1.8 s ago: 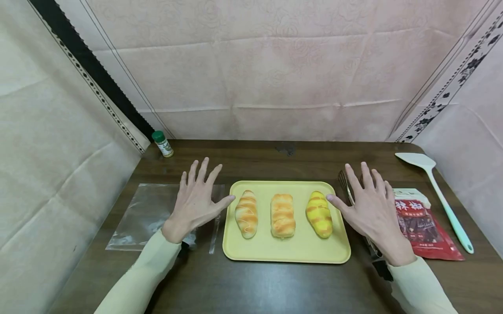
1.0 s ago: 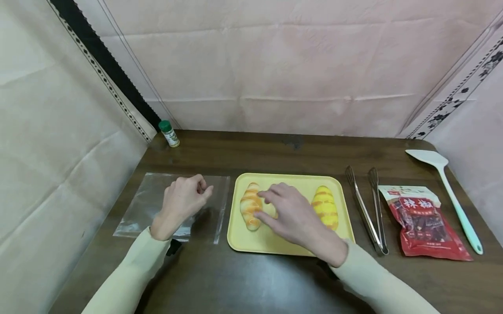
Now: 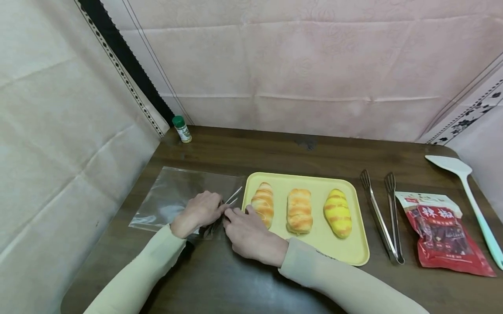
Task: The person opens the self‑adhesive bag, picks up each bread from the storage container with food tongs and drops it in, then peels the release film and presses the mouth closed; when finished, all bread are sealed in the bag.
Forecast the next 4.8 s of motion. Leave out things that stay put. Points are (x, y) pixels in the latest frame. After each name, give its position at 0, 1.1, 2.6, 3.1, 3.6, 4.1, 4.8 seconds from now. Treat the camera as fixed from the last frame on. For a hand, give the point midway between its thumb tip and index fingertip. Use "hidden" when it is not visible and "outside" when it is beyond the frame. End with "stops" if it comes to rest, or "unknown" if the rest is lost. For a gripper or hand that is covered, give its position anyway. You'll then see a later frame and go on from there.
metal food tongs: (386, 218) (386, 218) (386, 218) (386, 218) (385, 215) (385, 212) (363, 214)
left hand: (220, 210) (210, 202) stops
right hand: (228, 230) (218, 219) (238, 217) (340, 212) (384, 225) (389, 222) (372, 233)

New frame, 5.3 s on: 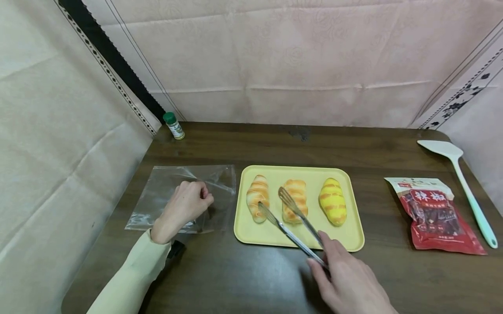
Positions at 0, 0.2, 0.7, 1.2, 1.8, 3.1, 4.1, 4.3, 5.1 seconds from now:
clear plastic self-adhesive bag: (182, 198) (181, 199) (182, 198) (182, 198) (183, 196) (173, 184) (176, 178) (177, 179) (183, 183)
metal food tongs: (299, 231) (287, 235) (282, 229) (283, 227) (270, 222) (231, 203) (229, 198) stops
tapered orange-striped bread roll: (258, 199) (258, 199) (257, 197) (257, 195) (236, 194) (199, 184) (195, 177) (191, 174) (198, 180)
left hand: (203, 199) (203, 200) (205, 199) (203, 200) (200, 198) (202, 190) (202, 186) (200, 184) (196, 178)
right hand: (310, 248) (299, 249) (292, 245) (298, 250) (294, 248) (245, 216) (240, 211) (237, 208) (239, 213)

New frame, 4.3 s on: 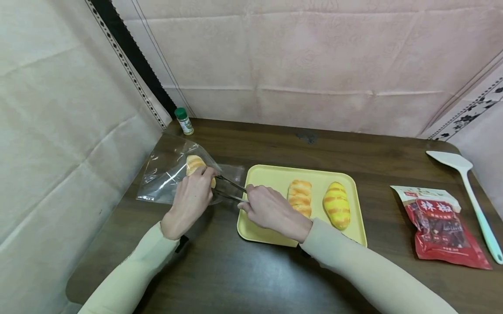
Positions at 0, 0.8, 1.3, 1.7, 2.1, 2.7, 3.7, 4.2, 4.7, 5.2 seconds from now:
clear plastic self-adhesive bag: (186, 173) (191, 177) (191, 171) (190, 172) (193, 177) (195, 177) (191, 177) (196, 178) stops
metal food tongs: (233, 192) (233, 195) (228, 184) (225, 184) (230, 184) (232, 186) (230, 187) (241, 192) (271, 207) (313, 228)
right hand: (242, 205) (244, 210) (237, 198) (233, 195) (237, 198) (242, 201) (241, 202) (250, 205) (283, 228) (325, 257)

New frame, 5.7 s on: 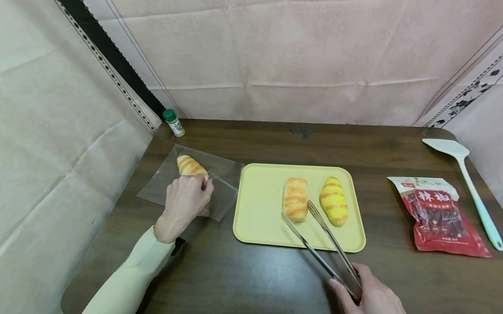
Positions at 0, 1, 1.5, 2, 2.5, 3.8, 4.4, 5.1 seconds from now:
clear plastic self-adhesive bag: (190, 181) (188, 182) (189, 183) (188, 183) (188, 182) (186, 181) (181, 183) (179, 183)
metal food tongs: (325, 249) (324, 242) (321, 239) (278, 223) (253, 209) (239, 192) (239, 196) (241, 199)
rectangular orange-striped bread: (296, 200) (295, 198) (287, 195) (240, 191) (217, 185) (199, 169) (200, 175) (208, 193)
left hand: (203, 189) (202, 188) (201, 189) (201, 188) (201, 185) (205, 178) (197, 179) (199, 179)
right hand: (339, 274) (339, 268) (338, 266) (300, 245) (275, 226) (254, 205) (254, 211) (261, 212)

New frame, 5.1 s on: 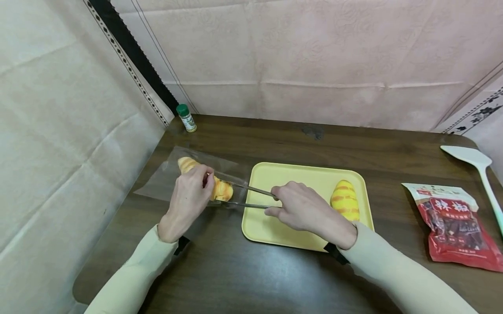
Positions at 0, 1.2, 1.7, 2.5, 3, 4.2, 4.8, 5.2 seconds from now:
metal food tongs: (251, 197) (246, 198) (243, 193) (224, 180) (231, 185) (333, 231) (374, 251) (375, 253)
rectangular orange-striped bread: (219, 189) (211, 183) (191, 178) (176, 169) stops
right hand: (271, 211) (265, 216) (260, 213) (231, 199) (243, 200) (347, 265) (385, 281) (387, 283)

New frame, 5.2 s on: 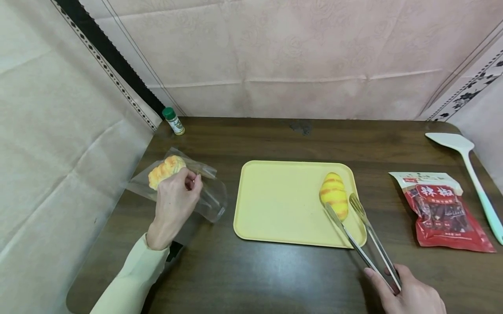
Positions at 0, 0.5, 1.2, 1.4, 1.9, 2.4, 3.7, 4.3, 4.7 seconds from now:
metal food tongs: (365, 244) (364, 243) (365, 239) (363, 237) (321, 239) (271, 223) (226, 202) (234, 203) (262, 207)
yellow striped oval bread: (334, 197) (334, 197) (333, 195) (328, 194) (273, 202) (226, 203) (198, 176) (198, 178) (199, 182)
right hand: (378, 272) (376, 272) (375, 269) (374, 265) (337, 263) (295, 243) (237, 220) (248, 224) (280, 231)

